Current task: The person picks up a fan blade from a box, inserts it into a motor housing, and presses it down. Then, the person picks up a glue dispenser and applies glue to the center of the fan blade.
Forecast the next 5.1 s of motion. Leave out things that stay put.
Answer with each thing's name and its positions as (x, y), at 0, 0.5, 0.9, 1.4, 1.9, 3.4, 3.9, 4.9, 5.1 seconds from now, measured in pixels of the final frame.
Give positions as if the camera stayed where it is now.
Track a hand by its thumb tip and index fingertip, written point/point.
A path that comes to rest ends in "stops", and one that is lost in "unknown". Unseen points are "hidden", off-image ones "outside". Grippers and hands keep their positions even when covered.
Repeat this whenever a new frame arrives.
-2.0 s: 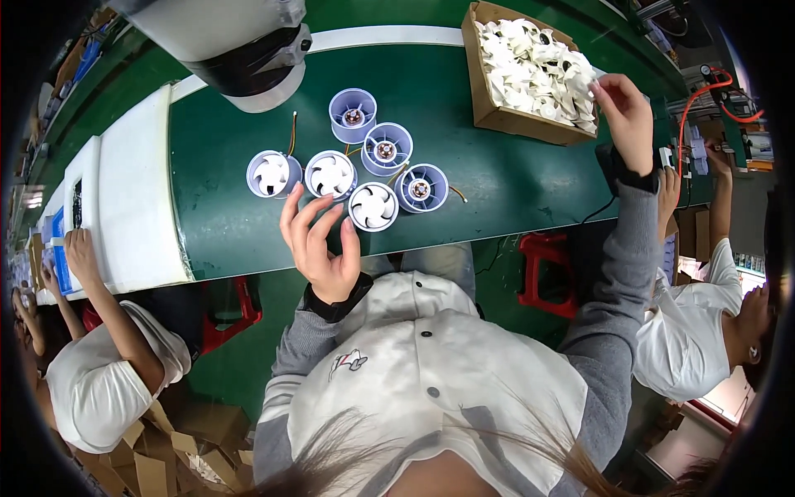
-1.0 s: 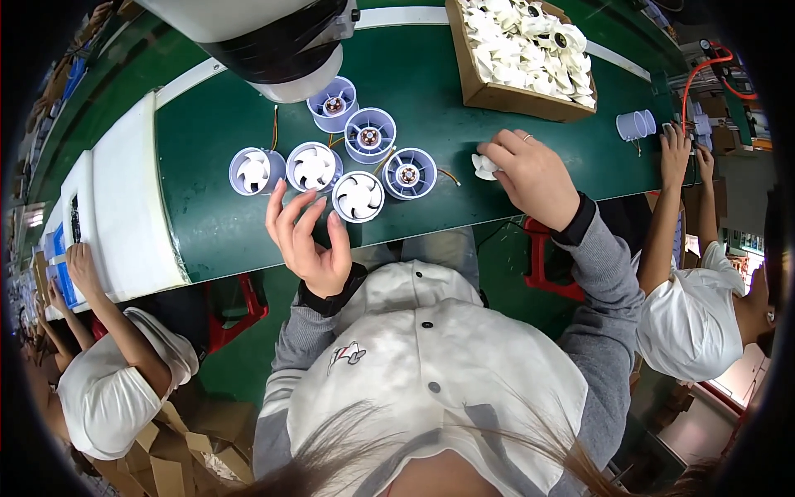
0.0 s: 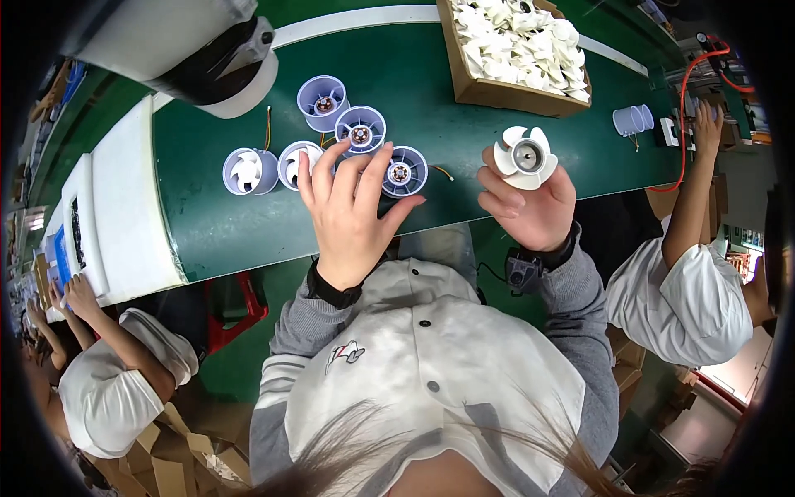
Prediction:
white fan blade: (525, 157) (398, 179) (395, 182) (402, 184) stops
white fan blade: hidden hidden hidden (507, 63) (525, 56) (378, 138) (368, 138) stops
left hand: (411, 198)/(389, 147) (413, 197)/(391, 149) (415, 195)/(391, 150) (370, 160)/(350, 126) (363, 157)/(352, 132) (369, 157)/(344, 122) (378, 159)/(352, 119) (354, 161)/(333, 131) (348, 156)/(327, 127)
right hand: (542, 169)/(496, 141) (417, 184)/(408, 166) (417, 174)/(408, 159) (510, 65)/(503, 54) (532, 76)/(532, 54) (406, 154)/(399, 121) (391, 142)/(378, 127) (515, 49)/(515, 36) (508, 41)/(518, 33)

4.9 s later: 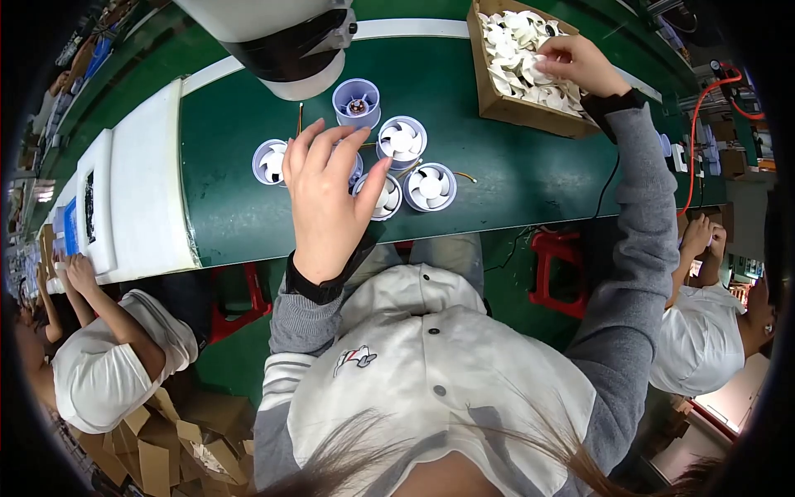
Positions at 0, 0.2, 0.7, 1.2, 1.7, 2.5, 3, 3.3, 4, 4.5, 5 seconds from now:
white fan blade: (430, 186) (430, 186) (430, 186) (430, 186) (430, 186) (430, 186) (430, 186) (414, 179) (273, 158) (262, 165) (262, 165)
white fan blade: (401, 139) (401, 139) (401, 139) (401, 139) (401, 139) (401, 139) (401, 139) (396, 136) (253, 119) (243, 126) (243, 126)
white fan blade: hidden hidden (530, 73) (561, 131) (407, 127) (375, 124) (361, 119) (355, 113) (220, 113) (210, 121) (210, 121)
purple housing with white fan: (272, 162) (272, 162) (272, 162) (272, 162) (272, 162) (272, 162) (272, 162) (272, 162) (177, 167) (175, 175) (175, 175)
purple housing with white fan: (352, 168) (352, 168) (352, 168) (352, 168) (352, 168) (352, 168) (352, 168) (321, 155) (204, 158) (203, 165) (203, 165)
purple housing with white fan: (381, 196) (381, 196) (381, 196) (381, 196) (381, 196) (381, 196) (381, 196) (371, 184) (236, 178) (229, 188) (229, 188)
purple motor housing: (430, 188) (430, 188) (430, 188) (430, 188) (430, 188) (430, 188) (430, 188) (415, 180) (276, 160) (267, 166) (267, 166)
purple motor housing: (401, 142) (401, 142) (401, 142) (401, 142) (401, 142) (401, 142) (401, 142) (393, 140) (256, 122) (248, 127) (248, 127)
purple motor housing: (356, 104) (356, 104) (361, 102) (357, 117) (369, 125) (374, 125) (360, 123) (354, 114) (220, 116) (213, 123) (213, 123)
purple motor housing: hidden hidden hidden hidden hidden hidden hidden hidden hidden (634, 146) (612, 151)
purple motor housing: hidden hidden hidden hidden hidden hidden hidden hidden hidden (650, 143) (626, 142)
purple motor housing: hidden hidden hidden hidden hidden hidden hidden hidden hidden (669, 147) (646, 143)
left hand: (382, 163)/(365, 133) (377, 158)/(360, 127) (363, 119)/(342, 87) (363, 134)/(339, 99) (375, 144)/(352, 107) (383, 143)/(361, 103) (377, 171)/(339, 110) (401, 210)/(375, 125) (260, 182)/(228, 148) (480, 247)/(486, 233) (463, 245)/(465, 232)
right hand: (538, 70)/(539, 57) (533, 62)/(542, 55) (537, 76)/(540, 64) (581, 143)/(525, 104) (427, 134)/(413, 104) (388, 122)/(380, 112) (450, 169)/(434, 101) (434, 214)/(380, 116) (327, 203)/(274, 146) (633, 144)/(653, 137) (624, 136)/(632, 124)

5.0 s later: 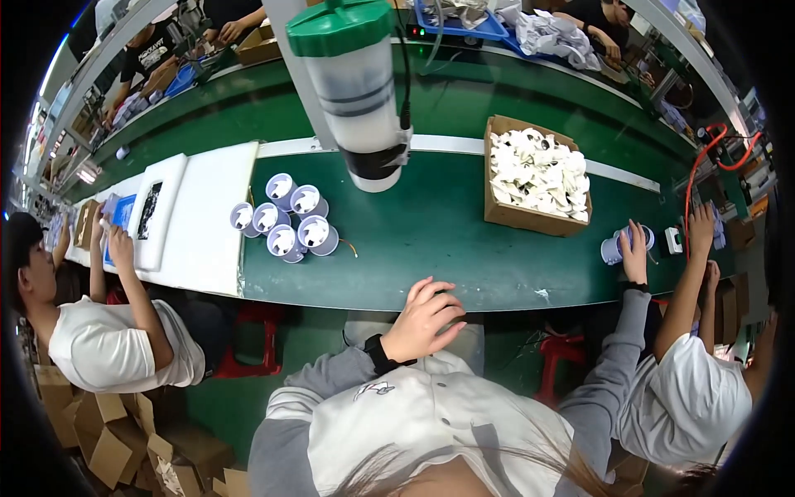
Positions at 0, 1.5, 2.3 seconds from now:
purple motor housing: (612, 251) (479, 298) (410, 258)
purple motor housing: (625, 240) (474, 263) (381, 225)
purple motor housing: (642, 237) (510, 252) (429, 220)
left hand: (460, 325)/(462, 314) (458, 316)/(462, 278) (395, 271)/(361, 240)
right hand: (623, 235)/(631, 222) (489, 287)/(489, 274) (412, 137)/(417, 60)

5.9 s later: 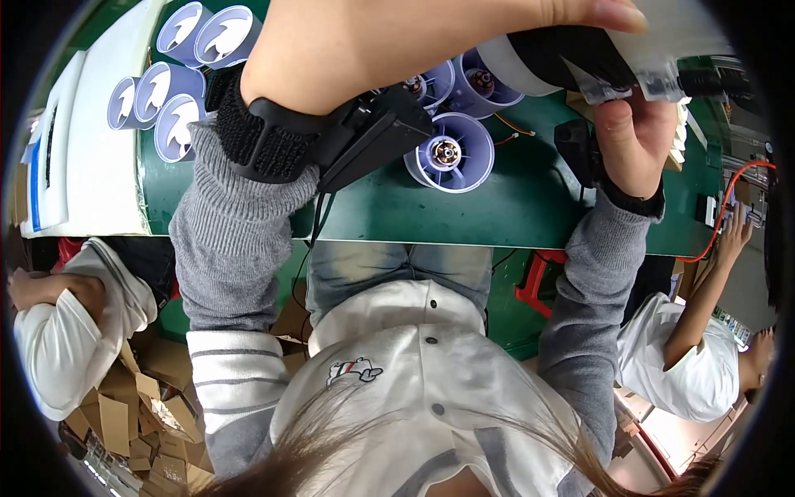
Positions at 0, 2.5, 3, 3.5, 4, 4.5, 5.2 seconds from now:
white glue dispenser with green lid: (627, 50) (640, 14) (636, 20) (635, 18) (640, 18) (635, 1) outside
right hand: (617, 108)/(616, 36) (581, 190)/(604, 39) (583, 179)/(611, 38) (583, 180)/(610, 41) unknown

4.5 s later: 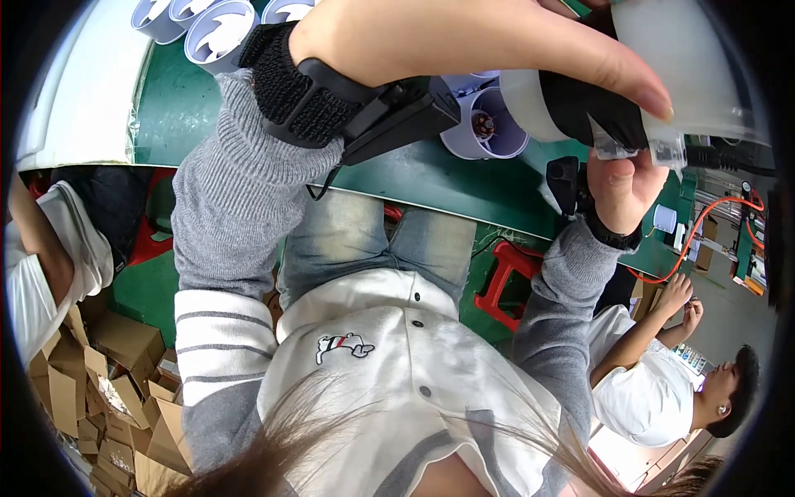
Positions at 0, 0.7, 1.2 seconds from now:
white glue dispenser with green lid: (656, 72) outside outside
right hand: (613, 170)/(635, 77) (624, 106)/(625, 89) (598, 96)/(599, 79)

